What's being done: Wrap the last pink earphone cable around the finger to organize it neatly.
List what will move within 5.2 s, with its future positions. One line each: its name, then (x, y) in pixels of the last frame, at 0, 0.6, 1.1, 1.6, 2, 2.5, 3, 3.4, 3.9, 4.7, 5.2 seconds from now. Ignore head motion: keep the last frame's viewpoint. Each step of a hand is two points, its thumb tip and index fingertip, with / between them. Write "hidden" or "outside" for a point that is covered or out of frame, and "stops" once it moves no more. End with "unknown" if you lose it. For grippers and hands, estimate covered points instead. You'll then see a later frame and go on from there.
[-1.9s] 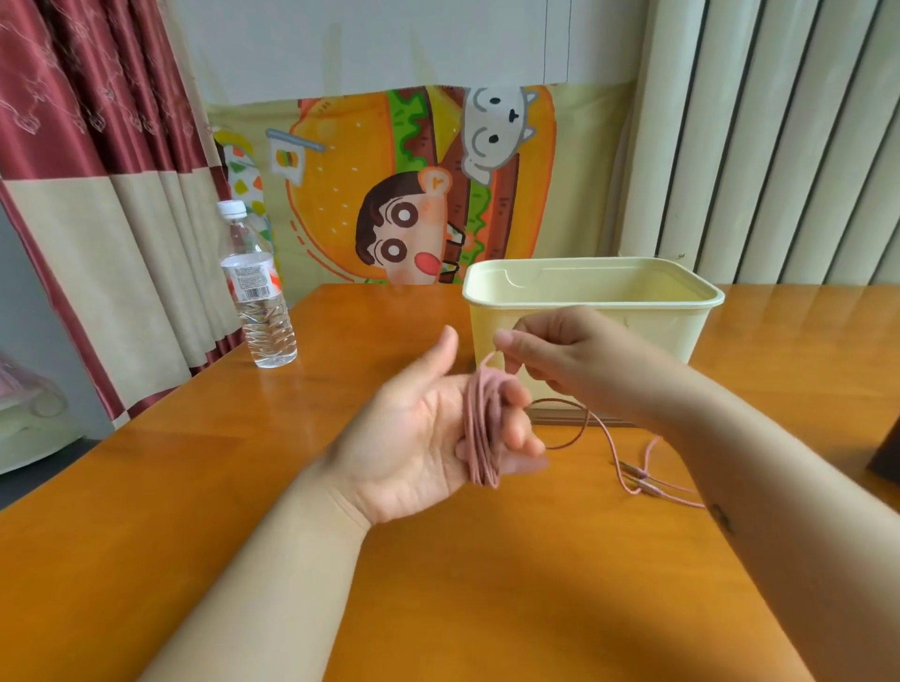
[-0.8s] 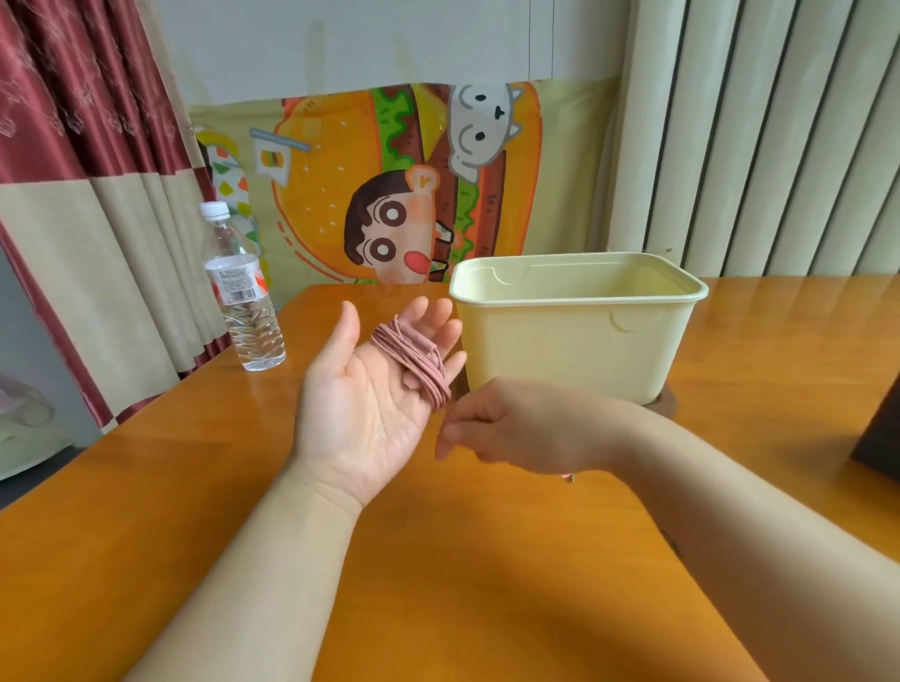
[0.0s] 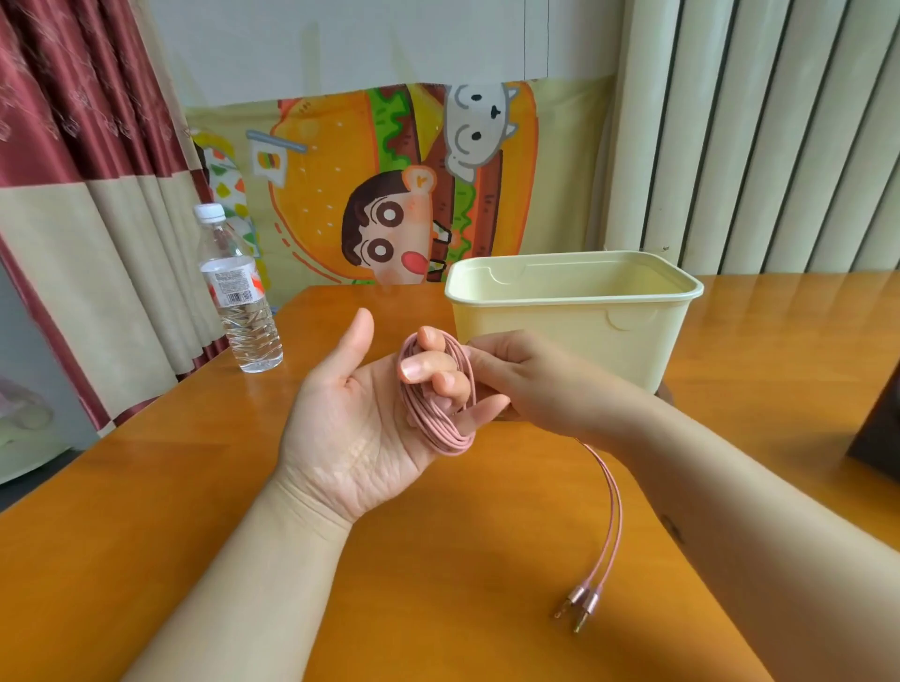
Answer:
pink earphone cable: (433, 398) (432, 389) (414, 369) (453, 412) (424, 391) (418, 386) (432, 408) (444, 438) (444, 461) (441, 401) (449, 388)
left hand: (392, 314)/(469, 349) (396, 312)/(465, 335) (379, 307)/(442, 309) (457, 346)/(502, 405) (419, 322)/(422, 365) (404, 321)/(421, 354) (431, 344)/(450, 383) (464, 367)/(447, 416) (478, 397)/(454, 451) (426, 322)/(427, 396) (447, 331)/(460, 377)
right hand: (447, 346)/(469, 392) (462, 330)/(469, 380) (439, 439)/(451, 461) (468, 330)/(481, 382) (451, 337)/(483, 385) (444, 383)/(420, 385) (468, 415)/(445, 404) (448, 399)/(420, 357) (467, 458)/(452, 441) (447, 398)/(458, 399) (450, 376)/(464, 389)

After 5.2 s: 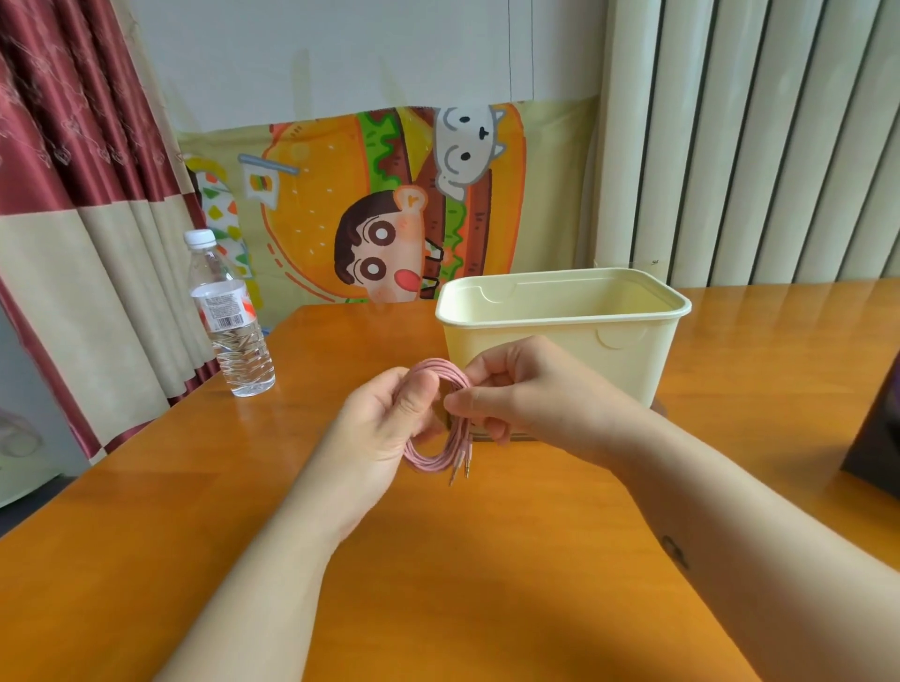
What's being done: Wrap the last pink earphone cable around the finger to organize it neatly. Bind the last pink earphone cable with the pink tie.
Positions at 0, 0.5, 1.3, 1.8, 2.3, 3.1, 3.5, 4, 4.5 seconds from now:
pink earphone cable: (439, 415) (451, 419) (460, 422) (390, 358) (253, 370) (405, 407) (481, 403) (475, 409) (518, 460)
pink cable tie: (316, 478) (316, 478) (316, 478) (316, 478) (316, 478) (476, 435) (523, 420) (510, 424) (476, 384)
left hand: (435, 359)/(450, 403) (487, 415)/(498, 434) (494, 440)/(491, 474) (397, 378)/(375, 349) (258, 375)/(273, 403) (413, 409)/(431, 432) (500, 407)/(515, 414) (490, 412)/(502, 423) (528, 457)/(540, 483)
right hand: (440, 402)/(455, 415) (444, 400)/(456, 415) (428, 414)/(466, 414) (358, 345)/(391, 355) (299, 393)/(322, 415) (478, 449)/(457, 442) (520, 432)/(504, 429) (492, 438)/(500, 438) (494, 359)/(494, 381)

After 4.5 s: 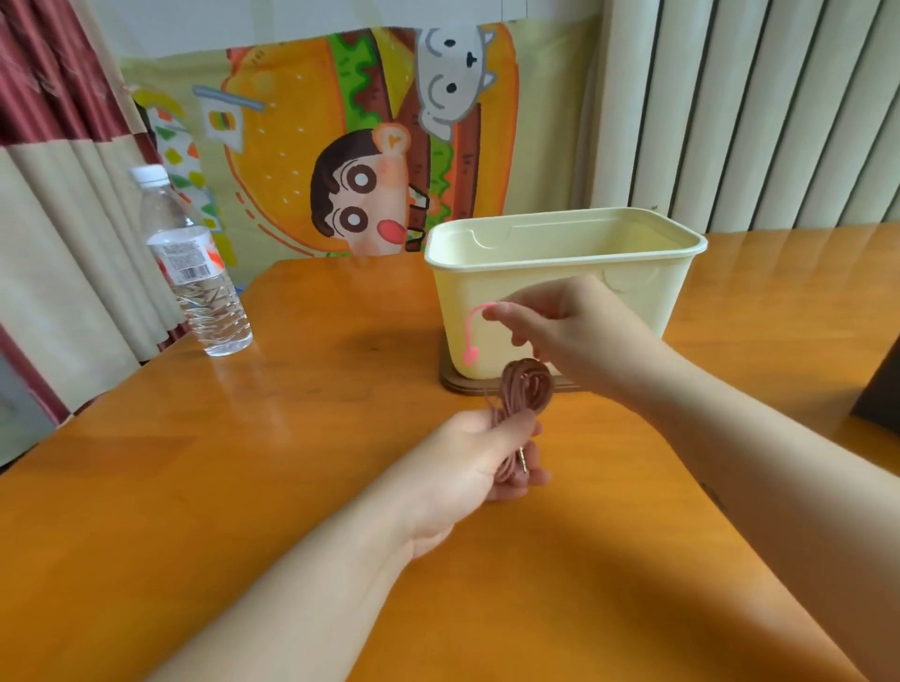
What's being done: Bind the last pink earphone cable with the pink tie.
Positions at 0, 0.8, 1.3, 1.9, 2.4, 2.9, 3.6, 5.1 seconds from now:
pink earphone cable: (519, 413) (461, 398) (464, 379) (474, 385) (447, 390) (446, 380) (446, 375) (445, 356)
pink cable tie: (472, 332) (456, 379) (471, 384) (469, 414) (453, 410) (451, 398) (455, 379) (453, 374)
left hand: (530, 409)/(544, 436) (490, 385)/(510, 399) (480, 368)/(502, 395) (471, 403)/(479, 425) (447, 383)/(450, 418) (451, 375)/(457, 404) (459, 362)/(484, 382) (459, 356)/(474, 362)
right hand: (492, 303)/(492, 329) (479, 372)/(469, 372) (519, 315)/(502, 314) (469, 409)/(436, 404) (456, 418)/(456, 424) (463, 405)/(452, 395) (475, 387)/(471, 380) (460, 379)/(480, 375)

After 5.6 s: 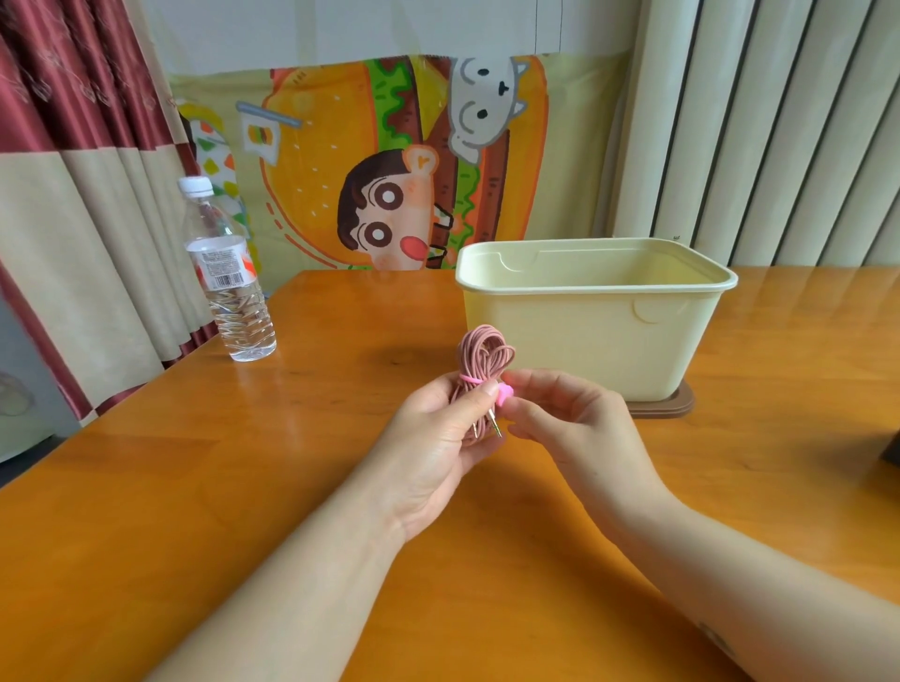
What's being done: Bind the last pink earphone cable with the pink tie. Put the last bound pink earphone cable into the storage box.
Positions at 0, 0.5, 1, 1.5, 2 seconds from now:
pink earphone cable: (484, 377) (480, 382) (500, 364) (592, 189) (584, 284)
pink cable tie: (495, 389) (495, 390) (510, 386) (590, 205) hidden
left hand: (498, 384)/(513, 380) (492, 395)/(517, 381) (501, 381)/(511, 345) (498, 285)/(505, 248) (512, 313)/(522, 262)
right hand: (496, 396)/(491, 380) (496, 399)/(499, 369) (506, 337)/(496, 328) (623, 172)/(623, 166) (590, 271)/(588, 270)

